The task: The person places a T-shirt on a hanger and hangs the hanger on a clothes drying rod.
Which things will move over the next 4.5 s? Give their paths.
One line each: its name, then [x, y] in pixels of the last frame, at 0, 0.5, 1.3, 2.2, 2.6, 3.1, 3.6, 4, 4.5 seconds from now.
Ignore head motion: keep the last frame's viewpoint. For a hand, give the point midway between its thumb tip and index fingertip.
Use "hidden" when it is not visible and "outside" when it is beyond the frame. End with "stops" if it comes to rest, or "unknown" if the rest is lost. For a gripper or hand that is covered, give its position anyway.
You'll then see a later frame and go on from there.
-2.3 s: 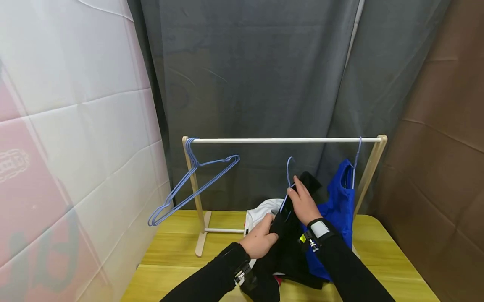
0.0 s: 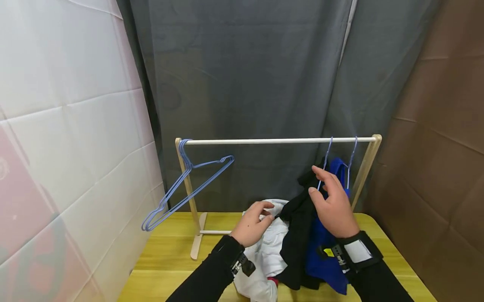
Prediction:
blue wire hanger: [191, 181] [191, 181] [191, 181] [196, 178] [201, 175] [205, 175] [208, 173] [219, 183] [226, 199]
left hand: [278, 212] [237, 209] [188, 198] [179, 198] [186, 209] [199, 203] [204, 199] [205, 211] [209, 219]
right hand: [318, 177] [270, 192] [284, 214] [296, 219] [296, 224] [295, 226] [296, 227] [291, 229] [264, 220]

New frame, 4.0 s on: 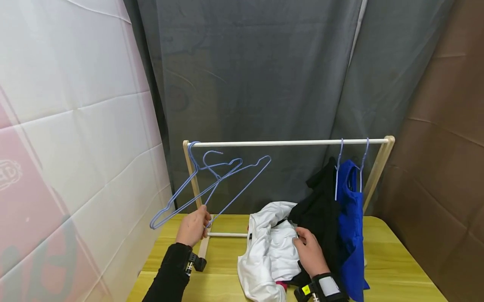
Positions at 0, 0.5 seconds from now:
blue wire hanger: [227, 185] [233, 201]
right hand: [300, 232] [272, 223]

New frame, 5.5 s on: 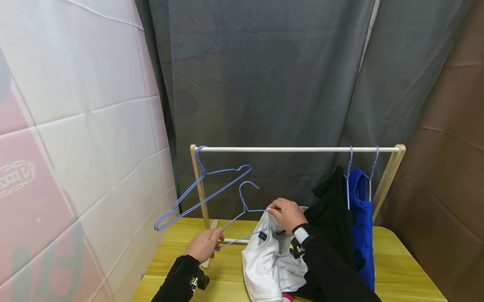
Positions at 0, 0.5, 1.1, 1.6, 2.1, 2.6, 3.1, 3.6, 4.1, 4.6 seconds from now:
blue wire hanger: [250, 219] [254, 216] [258, 217] [263, 218] [271, 216] [285, 212] [281, 214] [274, 216] [267, 219] [271, 218]
left hand: [229, 236] [235, 235] [242, 237] [250, 242] [243, 249] [235, 247] [240, 243] [253, 231] [264, 221] [259, 228]
right hand: [273, 210] [259, 209] [258, 211] [264, 209] [271, 207] [285, 202] [283, 204] [276, 207] [268, 212] [270, 211]

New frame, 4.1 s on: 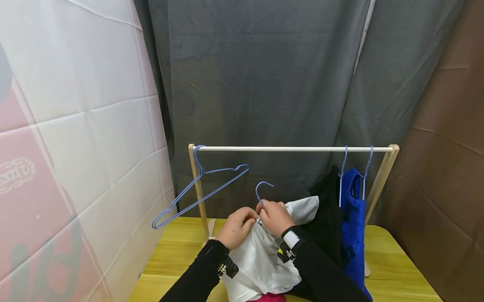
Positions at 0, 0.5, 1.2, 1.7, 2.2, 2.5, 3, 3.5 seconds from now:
white T-shirt: [262, 256] [262, 255] [265, 253] [264, 249] [266, 251] [268, 251] [271, 247] [282, 242]
blue wire hanger: [264, 217] [268, 217] [267, 214] [265, 213] [270, 213] [273, 211] [279, 201] [290, 191]
left hand: [261, 219] [256, 226] [252, 226] [250, 225] [251, 234] [254, 235] [263, 233] [283, 229]
right hand: [265, 210] [267, 210] [275, 204] [286, 207] [296, 204] [299, 202] [287, 192] [297, 181]

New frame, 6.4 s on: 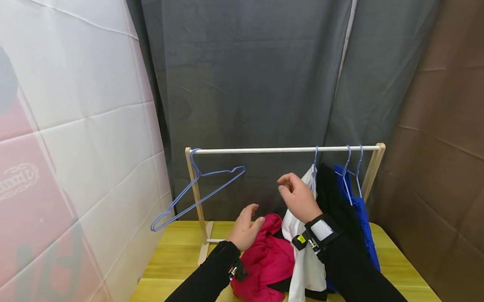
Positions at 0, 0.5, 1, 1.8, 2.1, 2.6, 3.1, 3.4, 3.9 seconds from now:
blue wire hanger: [200, 188] [200, 188] [200, 188] [206, 184] [211, 183] [218, 181] [217, 180] [228, 196] [235, 207]
left hand: [266, 211] [236, 216] [212, 207] [193, 205] [200, 209] [210, 210] [210, 213] [214, 222] [218, 230]
right hand: [286, 184] [260, 210] [276, 229] [282, 234] [281, 236] [280, 237] [276, 237] [271, 235] [254, 228]

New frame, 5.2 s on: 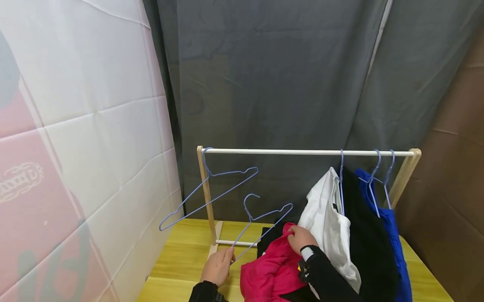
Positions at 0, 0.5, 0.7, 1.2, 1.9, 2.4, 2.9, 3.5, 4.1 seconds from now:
blue wire hanger: [256, 228] [257, 231] [256, 231] [252, 233] [250, 238] [250, 239] [256, 237] [267, 230] [268, 228]
left hand: [240, 254] [240, 257] [238, 256] [235, 260] [231, 263] [230, 263] [235, 259] [244, 251] [246, 250]
right hand: [295, 235] [303, 226] [306, 223] [290, 233] [304, 222] [311, 218] [304, 216] [281, 216] [277, 218]

